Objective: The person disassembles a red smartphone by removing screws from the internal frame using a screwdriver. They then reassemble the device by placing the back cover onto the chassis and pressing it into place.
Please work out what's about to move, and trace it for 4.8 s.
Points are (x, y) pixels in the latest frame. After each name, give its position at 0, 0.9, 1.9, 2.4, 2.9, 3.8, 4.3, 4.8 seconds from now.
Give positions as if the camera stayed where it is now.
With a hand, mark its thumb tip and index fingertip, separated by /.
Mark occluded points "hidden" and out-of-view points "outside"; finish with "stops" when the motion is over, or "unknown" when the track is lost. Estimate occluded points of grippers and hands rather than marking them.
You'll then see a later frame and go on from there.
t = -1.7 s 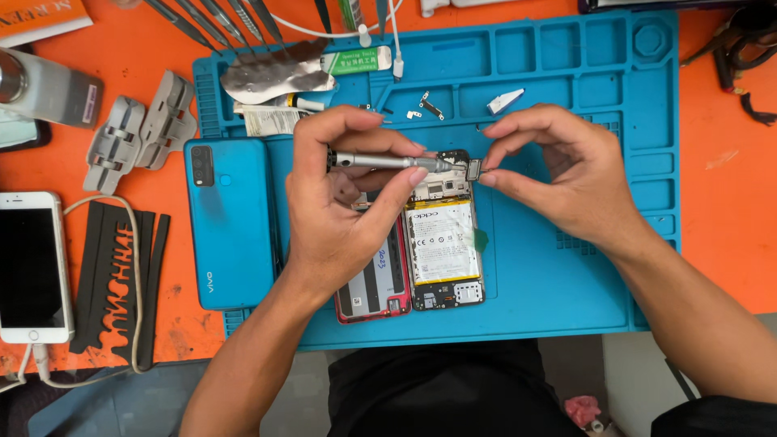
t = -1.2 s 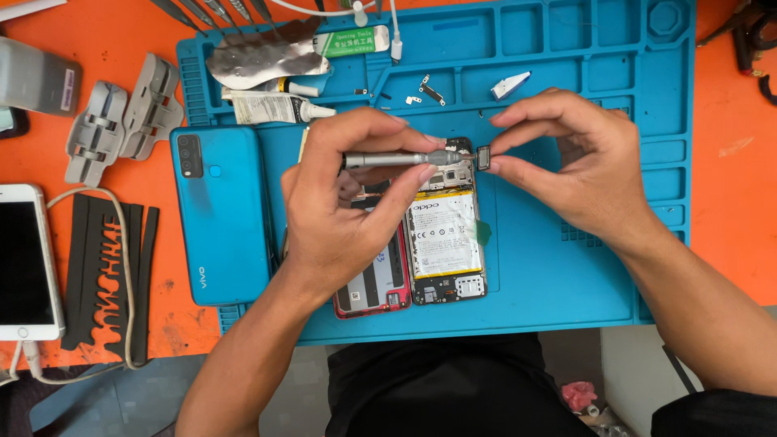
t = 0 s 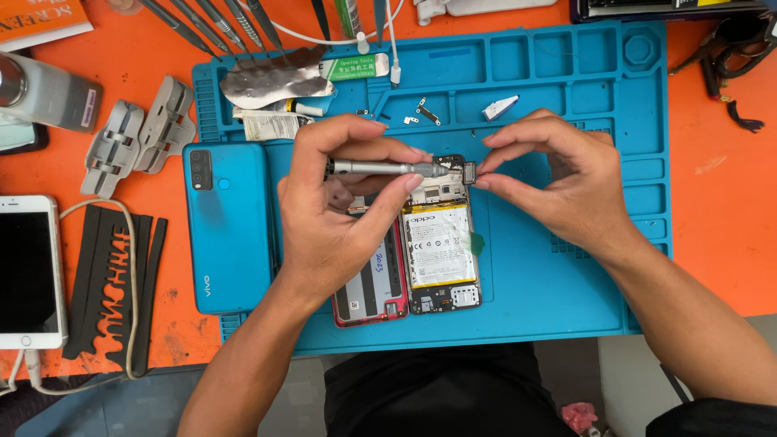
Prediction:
silver precision screwdriver: (388, 168) (369, 168) hidden hidden hidden hidden hidden hidden
left hand: (418, 180)/(379, 134) (400, 174)/(346, 120) (421, 160)/(446, 107) (402, 176)/(441, 137) (418, 168)/(419, 154) (425, 177)/(425, 162) (426, 202)/(442, 166) (384, 191)/(439, 154)
right hand: (477, 186)/(491, 141) (464, 199)/(468, 144) (551, 157)/(541, 150) (522, 187)/(525, 177) (521, 186)/(523, 189) (493, 182)/(493, 180) (487, 182)/(474, 174) (477, 182)/(476, 178)

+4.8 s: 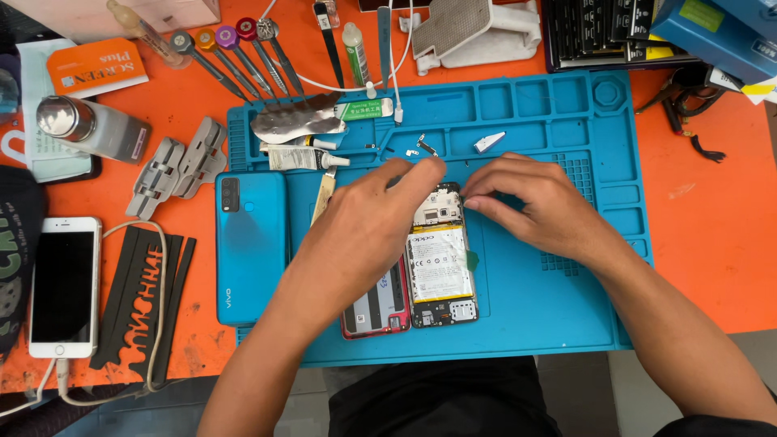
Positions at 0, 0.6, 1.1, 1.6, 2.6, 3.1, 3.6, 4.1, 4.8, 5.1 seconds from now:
silver precision screwdriver: hidden hidden (372, 178) (382, 185) (400, 196) (384, 189) (393, 170) hidden hidden hidden
left hand: (387, 211)/(432, 179) (394, 199)/(433, 167) (393, 182)/(368, 163) (400, 192)/(362, 170) (423, 212)/(394, 176) (410, 200)/(395, 161) (417, 196)/(430, 170) (408, 204)/(443, 165) (427, 197)/(401, 201) (413, 197)/(406, 200)
right hand: (467, 205)/(467, 201) (459, 214)/(467, 203) (466, 198)/(456, 193) (469, 203)/(468, 197) (464, 202)/(462, 190) (504, 179)/(500, 169) (490, 198)/(486, 192) (476, 202)/(475, 200) (480, 197)/(480, 189) (478, 201)/(471, 196)

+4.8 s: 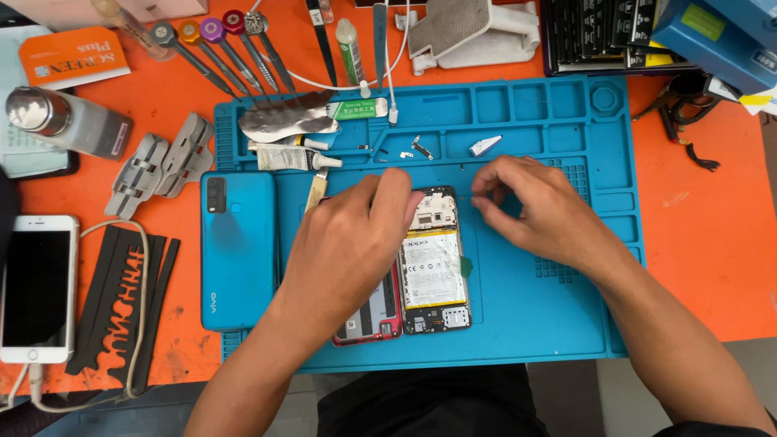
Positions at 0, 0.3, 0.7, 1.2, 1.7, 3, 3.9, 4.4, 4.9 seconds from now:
silver precision screwdriver: hidden hidden hidden (379, 199) (393, 200) (389, 199) (361, 193) (373, 198) (370, 196)
left hand: (424, 204)/(398, 208) (409, 204)/(402, 206) (420, 201)/(394, 207) (404, 204)/(363, 187) (414, 212)/(382, 189) (411, 211)/(376, 187) (385, 196)/(365, 155) (399, 203)/(387, 168) (394, 201)/(384, 169)
right hand: (477, 203)/(478, 194) (476, 207)/(469, 202) (475, 205)/(466, 200) (470, 209)/(468, 181) (472, 214)/(472, 182) (474, 213)/(474, 180) (521, 212)/(520, 203) (515, 224)/(512, 214) (523, 211)/(518, 214)

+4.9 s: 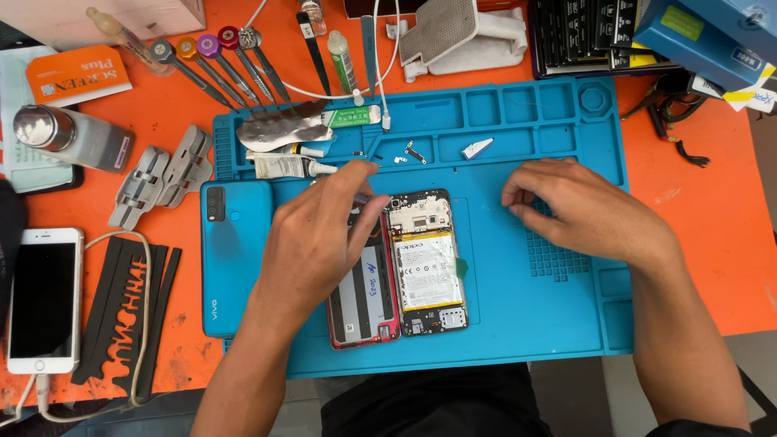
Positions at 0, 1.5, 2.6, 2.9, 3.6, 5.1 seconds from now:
silver precision screwdriver: (363, 199) hidden hidden (352, 190) (390, 210) (412, 194)
small square metal bracket: hidden hidden hidden (404, 195) (461, 211) hidden
left hand: (387, 204)/(376, 173) (379, 201)/(353, 204) (381, 214)/(370, 200) (374, 196)/(347, 175) (413, 222)/(380, 193) (432, 211)/(417, 175)
right hand: (516, 211)/(511, 214) (494, 240)/(495, 231) (490, 236)/(489, 238) (492, 220)/(492, 218) (470, 221)/(470, 183) (520, 239)/(520, 235)

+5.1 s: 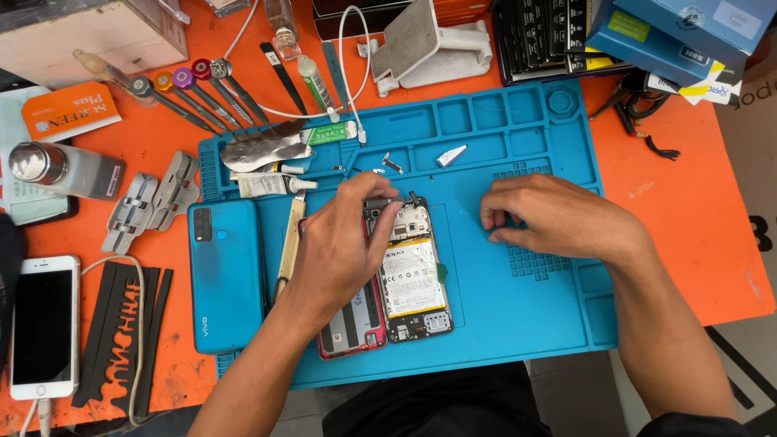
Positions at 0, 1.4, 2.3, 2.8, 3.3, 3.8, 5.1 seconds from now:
silver precision screwdriver: (381, 203) hidden hidden hidden (381, 176) (375, 188) (374, 203)
left hand: (403, 218)/(384, 184) (435, 177)/(413, 177) (436, 201)/(421, 186) (436, 195)/(419, 183) (402, 197)/(403, 185) (390, 200)/(376, 185) (403, 213)/(380, 178)
right hand: (497, 240)/(496, 236) (497, 224)/(493, 226) (461, 214)/(466, 215) (452, 225)/(468, 216) (444, 221)/(438, 213) (451, 196)/(453, 203) (446, 209)/(439, 197)

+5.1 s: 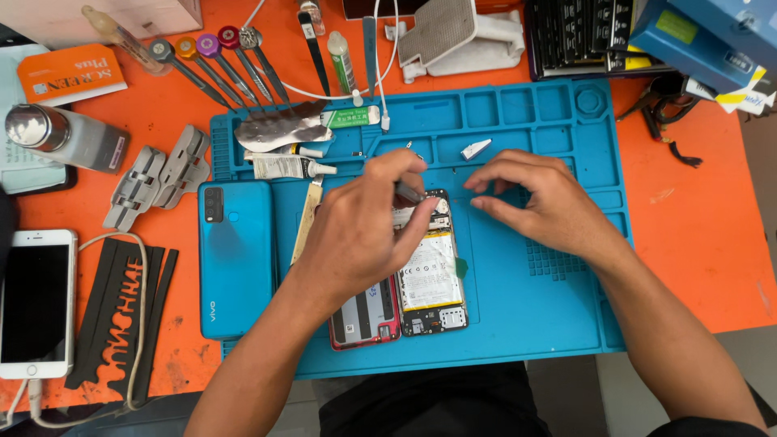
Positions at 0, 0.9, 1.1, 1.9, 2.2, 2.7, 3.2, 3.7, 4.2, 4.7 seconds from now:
silver precision screwdriver: (409, 193) hidden hidden hidden hidden hidden hidden hidden (473, 178) (514, 191)
left hand: (436, 206)/(419, 167) (448, 236)/(484, 221) (437, 237)/(464, 225) (430, 238)/(474, 223) (475, 226)/(463, 219) (471, 225)/(453, 221) (436, 229)/(463, 225) (431, 232)/(447, 221) (415, 231)/(408, 183) (333, 325)/(315, 325)
right hand: (473, 204)/(467, 191) (471, 220)/(461, 216) (473, 220)/(460, 212) (472, 218)/(461, 214) (470, 220)/(456, 212) (466, 222)/(456, 214) (468, 219)/(460, 215) (464, 223)/(455, 212) (497, 195)/(491, 180) (547, 188)/(525, 177)

